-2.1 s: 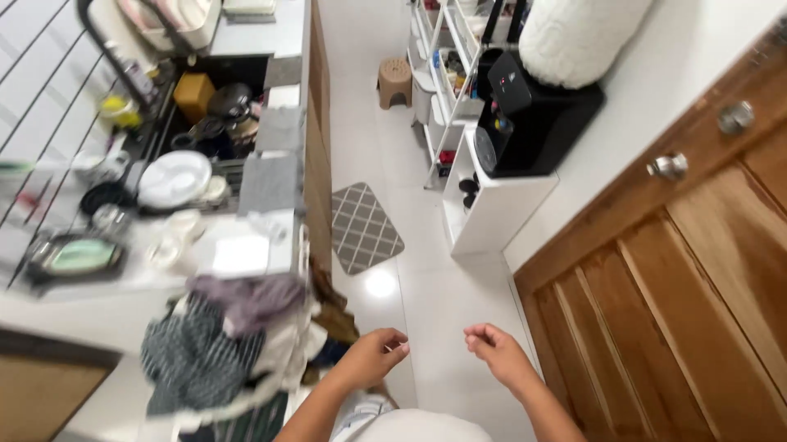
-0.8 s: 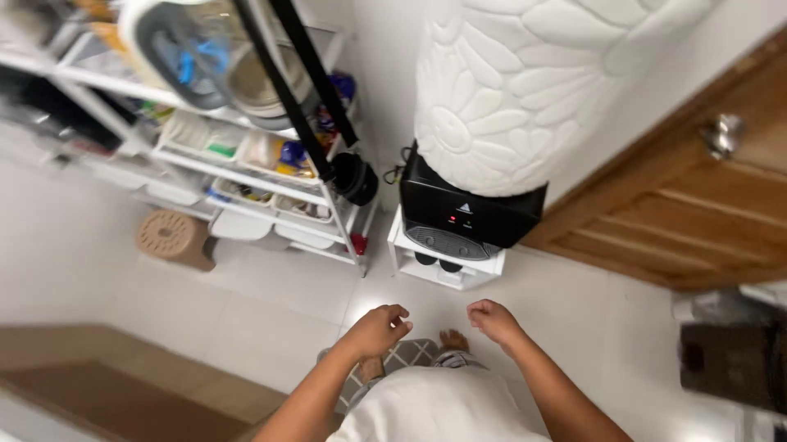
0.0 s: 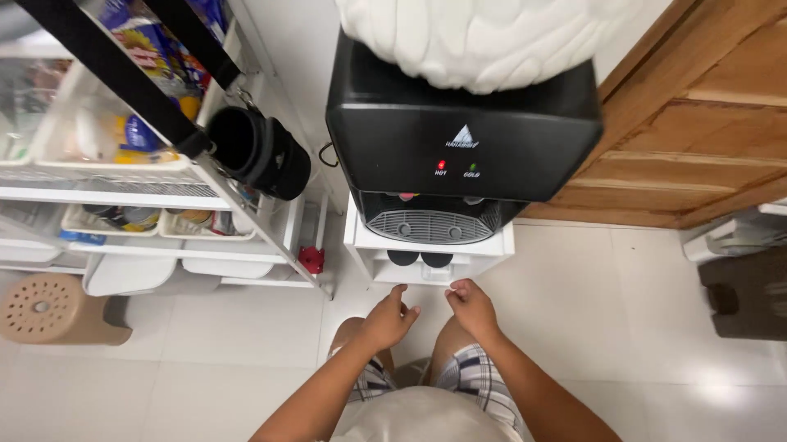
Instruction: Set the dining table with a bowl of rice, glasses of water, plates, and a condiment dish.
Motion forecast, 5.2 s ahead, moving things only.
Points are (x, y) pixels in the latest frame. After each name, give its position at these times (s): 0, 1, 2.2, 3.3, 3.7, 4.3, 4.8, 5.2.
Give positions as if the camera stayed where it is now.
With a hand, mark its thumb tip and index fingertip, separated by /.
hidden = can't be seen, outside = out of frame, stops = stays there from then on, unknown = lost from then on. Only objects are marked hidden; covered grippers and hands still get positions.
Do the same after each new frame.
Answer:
left hand: (417, 306)/(401, 284) (384, 214)/(375, 204) outside unknown
right hand: (449, 289)/(454, 284) (394, 215)/(402, 204) outside unknown

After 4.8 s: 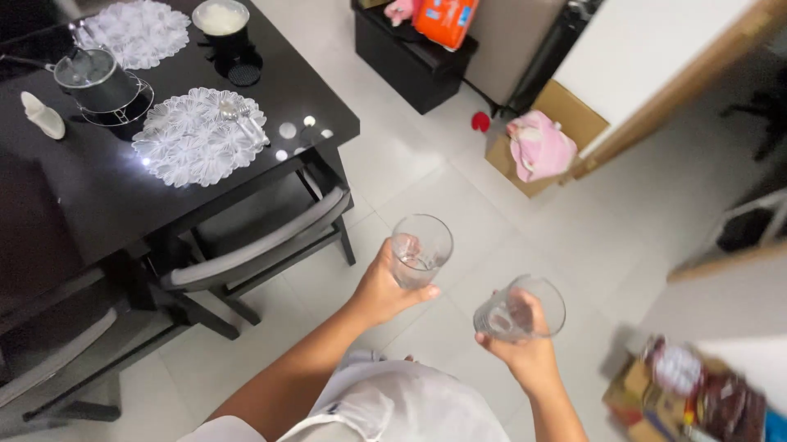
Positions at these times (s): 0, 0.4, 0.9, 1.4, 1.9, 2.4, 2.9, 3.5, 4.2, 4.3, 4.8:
clear drinking glass: (419, 250) (415, 99) outside outside outside (235, 2) (228, 54) stops
clear drinking glass: (520, 309) (497, 125) outside outside outside outside outside outside outside outside outside
left hand: (435, 291)/(414, 245) (433, 121)/(407, 100) outside outside outside outside/(233, 10) (236, 45)/(225, 61) outside outside outside outside
right hand: (480, 339)/(509, 295) (474, 154)/(485, 123) (463, 17)/outside outside outside outside outside outside outside outside outside

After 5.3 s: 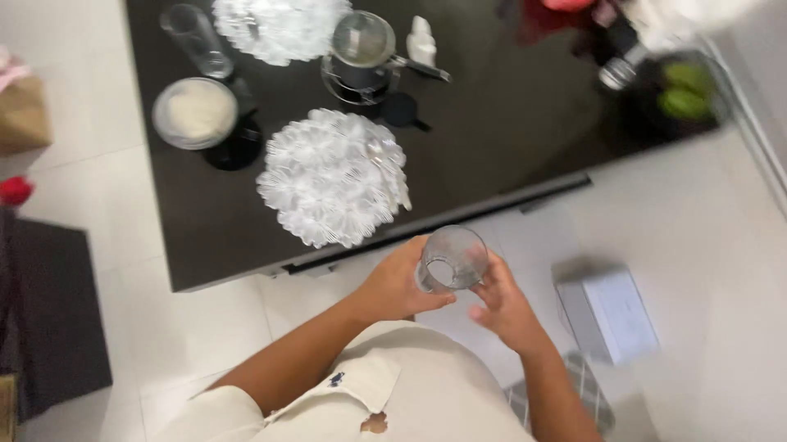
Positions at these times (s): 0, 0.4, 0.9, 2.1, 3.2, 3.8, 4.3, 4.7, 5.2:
clear drinking glass: (451, 260) (397, 123) (369, 108) (381, 71) (411, 79) (366, 89) hidden hidden hidden
left hand: (449, 301)/(446, 242) (410, 178)/(375, 135) (391, 166)/(354, 138) (400, 130)/(369, 98) (418, 117)/(384, 95) (248, 300)/(246, 304) outside/(0, 397) outside outside
right hand: (467, 316)/(474, 250) (435, 216)/(433, 184) (369, 213)/(359, 202) (407, 146)/(407, 126) (463, 144)/(462, 129) (262, 216)/(260, 213) (75, 335)/(73, 336) outside outside

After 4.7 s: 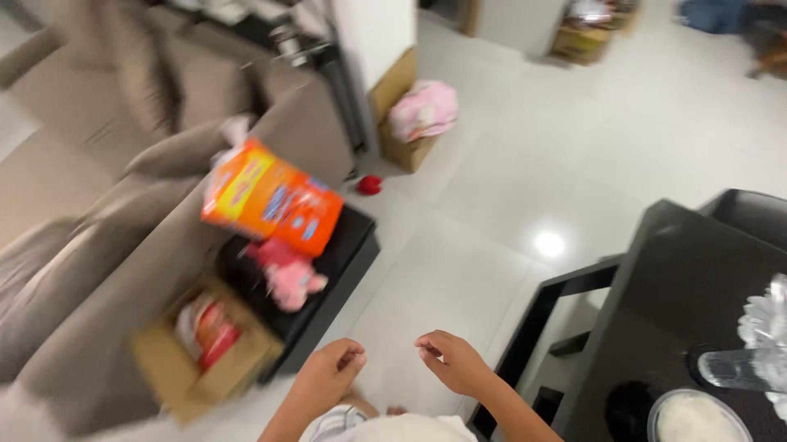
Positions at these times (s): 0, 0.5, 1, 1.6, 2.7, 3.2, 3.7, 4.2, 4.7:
left hand: (365, 361)/(363, 355) (502, 151)/(500, 154) (658, 65)/(650, 71) outside outside outside outside outside unknown
right hand: (423, 352)/(418, 348) (522, 212)/(521, 213) (698, 96)/(696, 100) outside outside outside outside outside unknown

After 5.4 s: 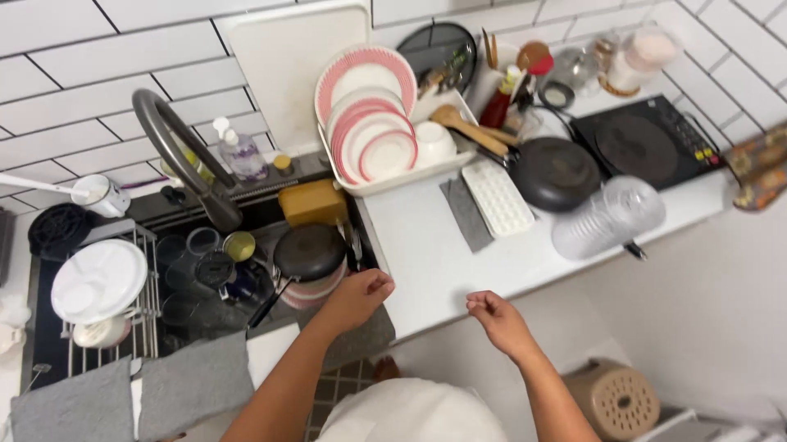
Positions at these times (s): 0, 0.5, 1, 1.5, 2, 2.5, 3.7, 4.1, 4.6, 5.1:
white plate with red patterned rim: (366, 110) (366, 110) (366, 110) (366, 110) (366, 110) (366, 110) (356, 120) stops
white plate with red patterned rim: (365, 96) (365, 96) (365, 96) (365, 96) (365, 96) (365, 96) (365, 96) (348, 99) (350, 107) (351, 105)
left hand: (391, 284)/(389, 284) (344, 157)/(346, 161) (336, 129)/(333, 126) (340, 143)/(335, 134) (352, 146)/(335, 133) (336, 128)/(329, 129) (347, 129)/(335, 138) stops
right hand: (471, 305)/(467, 302) (424, 138)/(424, 140) (394, 107)/(392, 118) (403, 126)/(397, 126) (400, 131)/(396, 111) (401, 122)/(404, 113) (373, 106)/(371, 90) (372, 103)/(374, 87) (374, 115)/(377, 108) (371, 108)/(371, 102)

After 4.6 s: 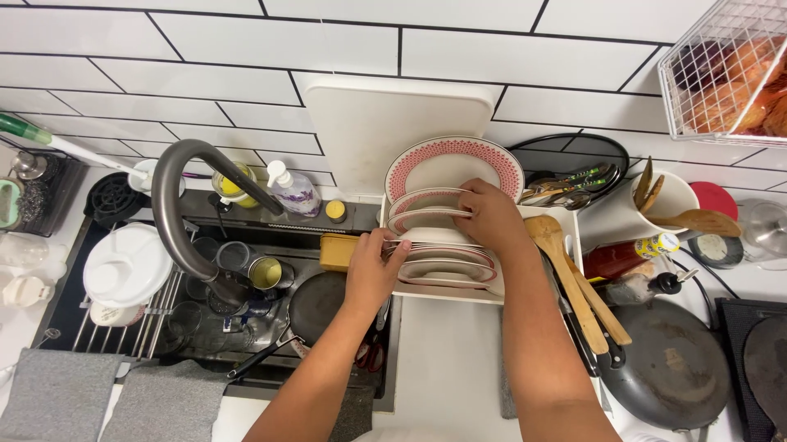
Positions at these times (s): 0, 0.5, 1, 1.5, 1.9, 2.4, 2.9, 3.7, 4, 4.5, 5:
white plate with red patterned rim: (430, 221) (434, 219) (484, 196) (520, 359) outside outside outside outside outside outside outside
white plate with red patterned rim: (430, 199) (432, 200) (494, 173) (511, 367) outside outside outside outside outside outside outside
stack of small red-rimmed plates: (444, 265) (444, 264) (449, 259) (443, 239) (457, 245) (446, 252) (446, 252) hidden hidden hidden hidden
left hand: (408, 243)/(392, 239) (408, 243)/(392, 238) (416, 232)/(398, 230) (423, 230)/(403, 215) (414, 228)/(399, 211) (331, 428)/(380, 404) outside outside outside outside outside
right hand: (456, 219)/(464, 213) (455, 213)/(459, 204) (518, 193)/(530, 184) (565, 336)/(577, 321) (543, 418)/(539, 407) (463, 426)/(465, 413) outside outside outside outside outside

